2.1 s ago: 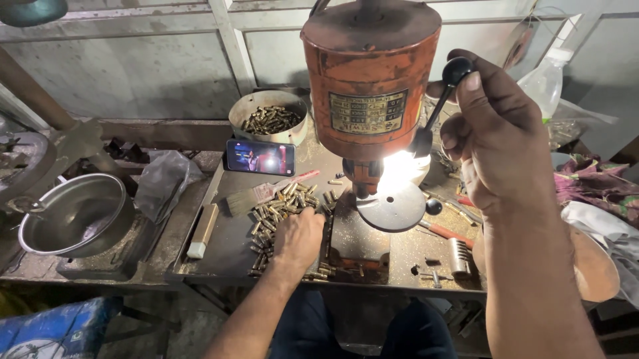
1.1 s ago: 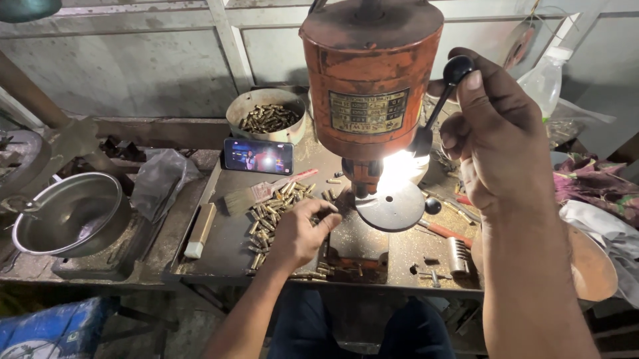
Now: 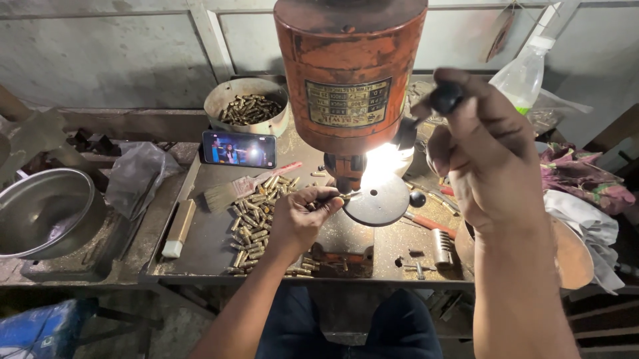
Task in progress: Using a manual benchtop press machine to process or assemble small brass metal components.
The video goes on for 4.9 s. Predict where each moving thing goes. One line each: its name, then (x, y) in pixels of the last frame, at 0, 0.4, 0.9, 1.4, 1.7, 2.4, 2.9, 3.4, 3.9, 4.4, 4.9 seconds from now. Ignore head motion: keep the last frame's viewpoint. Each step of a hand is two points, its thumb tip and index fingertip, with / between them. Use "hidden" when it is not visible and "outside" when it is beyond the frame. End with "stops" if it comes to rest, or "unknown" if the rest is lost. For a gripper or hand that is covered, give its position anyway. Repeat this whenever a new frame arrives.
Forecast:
press lever with black ball knob: (440, 102) (436, 118) (433, 60) (431, 66) (433, 63) (432, 65) (435, 70) (430, 90) (431, 82) (428, 82) (429, 87)
small brass cylinder: hidden hidden hidden hidden hidden (324, 200) (348, 193) stops
handful of brass cylinders: (313, 206) (314, 206) (279, 225) (284, 220) (287, 217) (295, 210) (312, 205) hidden hidden hidden hidden
left hand: (339, 202)/(339, 195) (339, 201)/(338, 195) (283, 197)/(287, 198) (271, 226)/(268, 220) (290, 247)/(287, 242) (319, 205)/(317, 205) (339, 200)/(337, 193) stops
right hand: (464, 100)/(441, 82) (468, 112)/(439, 101) (465, 39)/(434, 42) (450, 50)/(435, 49) (453, 49)/(439, 47) (455, 48)/(436, 46) (455, 55)/(437, 47) (447, 85)/(439, 66) (449, 72)/(438, 58) (445, 71)/(434, 57) (447, 78)/(438, 62)

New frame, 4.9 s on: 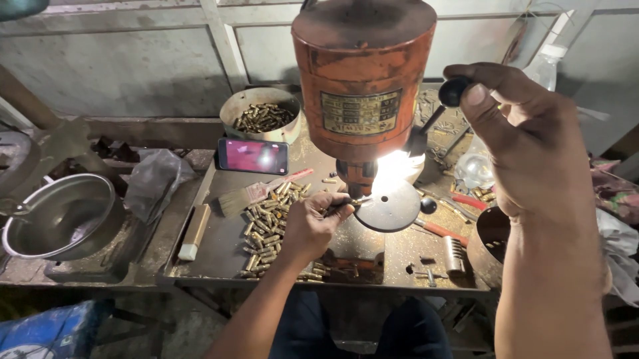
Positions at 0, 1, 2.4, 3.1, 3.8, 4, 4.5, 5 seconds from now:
press lever with black ball knob: (448, 99) (449, 119) (450, 75) (452, 83) (448, 128) (452, 98) (467, 79) (467, 79)
handful of brass cylinders: hidden hidden hidden (325, 212) (325, 210) (327, 210) (294, 191) (266, 108)
left hand: (351, 209)/(350, 199) (353, 208)/(351, 200) (324, 213)/(321, 211) (353, 207)/(353, 199) (353, 208)/(351, 199) (354, 208)/(352, 200) (309, 183)/(310, 181) (245, 72)/(250, 73)
right hand: (467, 90)/(457, 75) (467, 122)/(456, 100) (462, 71)/(454, 54) (462, 81)/(454, 58) (462, 144)/(462, 112) (456, 110)/(450, 85) (459, 135)/(469, 120) (436, 242)/(451, 232)

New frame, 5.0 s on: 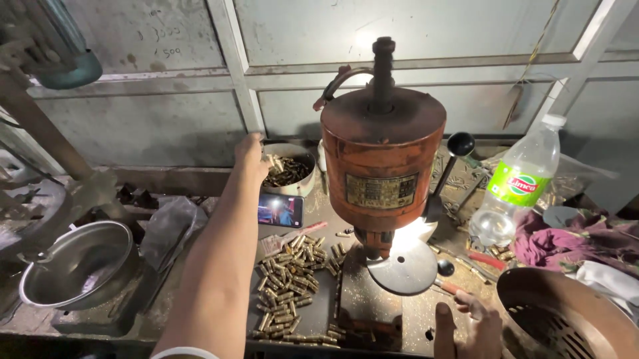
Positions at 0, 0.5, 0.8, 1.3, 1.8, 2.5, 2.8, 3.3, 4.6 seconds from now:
press lever with black ball knob: (456, 153) (456, 153) (456, 153) (456, 153) (456, 153) (456, 153) (456, 153) (456, 153) (447, 177)
small brass cylinder: hidden hidden hidden (261, 290) (261, 314) (316, 296) (345, 287) (352, 271) (374, 262)
left hand: (258, 134)/(262, 134) (271, 264)/(264, 254) (253, 314)/(244, 305) (259, 298)/(255, 293) (260, 316)/(259, 309) (291, 303)/(293, 286) (348, 293)/(347, 287) (351, 280)/(349, 268) (368, 268)/(363, 260)
right hand: (441, 305)/(457, 295) (434, 306)/(455, 296) (433, 306)/(455, 297) (434, 306)/(454, 296) (432, 308)/(453, 294) (428, 310)/(443, 298) (402, 289)/(410, 281) (399, 293)/(406, 285) (493, 180)/(467, 174)

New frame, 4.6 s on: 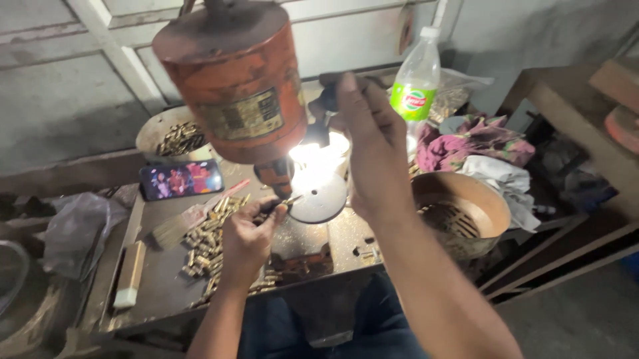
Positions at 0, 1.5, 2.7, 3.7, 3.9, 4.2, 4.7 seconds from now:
press lever with black ball knob: (330, 98) (334, 104) (327, 74) (328, 75) (328, 76) (328, 76) (336, 114)
small brass cylinder: hidden hidden hidden (262, 214) (280, 207) (287, 205) (287, 207)
left hand: (285, 208)/(281, 203) (283, 209)/(280, 203) (217, 244)/(212, 243) (252, 214)/(257, 212) (266, 206)/(276, 210) (280, 213)/(280, 208) (280, 216)/(277, 205)
right hand: (351, 83)/(332, 84) (344, 87)/(323, 88) (324, 70)/(312, 49) (324, 71)/(312, 56) (324, 72)/(312, 55) (322, 74)/(312, 54) (337, 78)/(313, 104)

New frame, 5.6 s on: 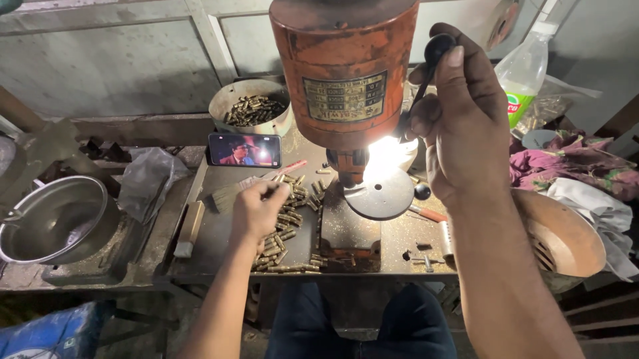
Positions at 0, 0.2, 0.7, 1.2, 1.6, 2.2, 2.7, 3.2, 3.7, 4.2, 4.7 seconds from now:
press lever with black ball knob: (435, 58) (435, 55) (439, 57) (432, 59) (435, 94) (433, 60) (437, 57) (439, 57) (430, 62) (430, 103) (431, 81)
small brass cylinder: hidden hidden (313, 190) (349, 190) (352, 191) (351, 191) hidden hidden hidden hidden hidden
small brass cylinder: hidden hidden hidden hidden hidden hidden hidden (321, 190) (349, 190) stops
left hand: (281, 184)/(283, 189) (295, 186)/(285, 178) (319, 192)/(308, 187) (341, 197)/(342, 194) (343, 198)/(339, 188) (343, 198)/(340, 191) (315, 203)/(307, 200) (327, 199)/(318, 190) (341, 198)/(340, 192) stops
right hand: (456, 52)/(435, 33) (456, 51)/(435, 31) (457, 54)/(439, 34) (451, 54)/(430, 37) (483, 62)/(430, 68) (460, 63)/(435, 42) (451, 61)/(443, 28) (452, 60)/(445, 29) (449, 55)/(440, 34) (454, 79)/(448, 77) (456, 63)/(441, 59)

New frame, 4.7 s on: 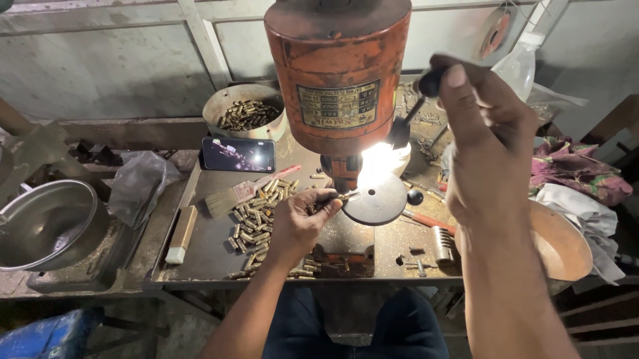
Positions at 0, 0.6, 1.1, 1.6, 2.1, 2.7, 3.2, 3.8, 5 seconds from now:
press lever with black ball knob: (427, 90) (427, 66) (429, 67) (429, 70) (428, 67) (428, 76) (428, 115) (430, 69) (427, 69)
left hand: (340, 203)/(337, 196) (286, 197)/(286, 201) (303, 206)/(293, 203) (306, 209)/(296, 204) (333, 199)/(336, 200) (339, 202)/(332, 196) (340, 201)/(333, 193) (341, 203)/(334, 194) (310, 206)/(307, 206)
right hand: (452, 72)/(437, 68) (429, 71)/(433, 41) (431, 71)/(437, 43) (431, 76)/(437, 47) (431, 73)/(436, 44) (437, 76)/(436, 53) (454, 93)/(441, 94) (432, 85)/(445, 46) (426, 86)/(444, 44)

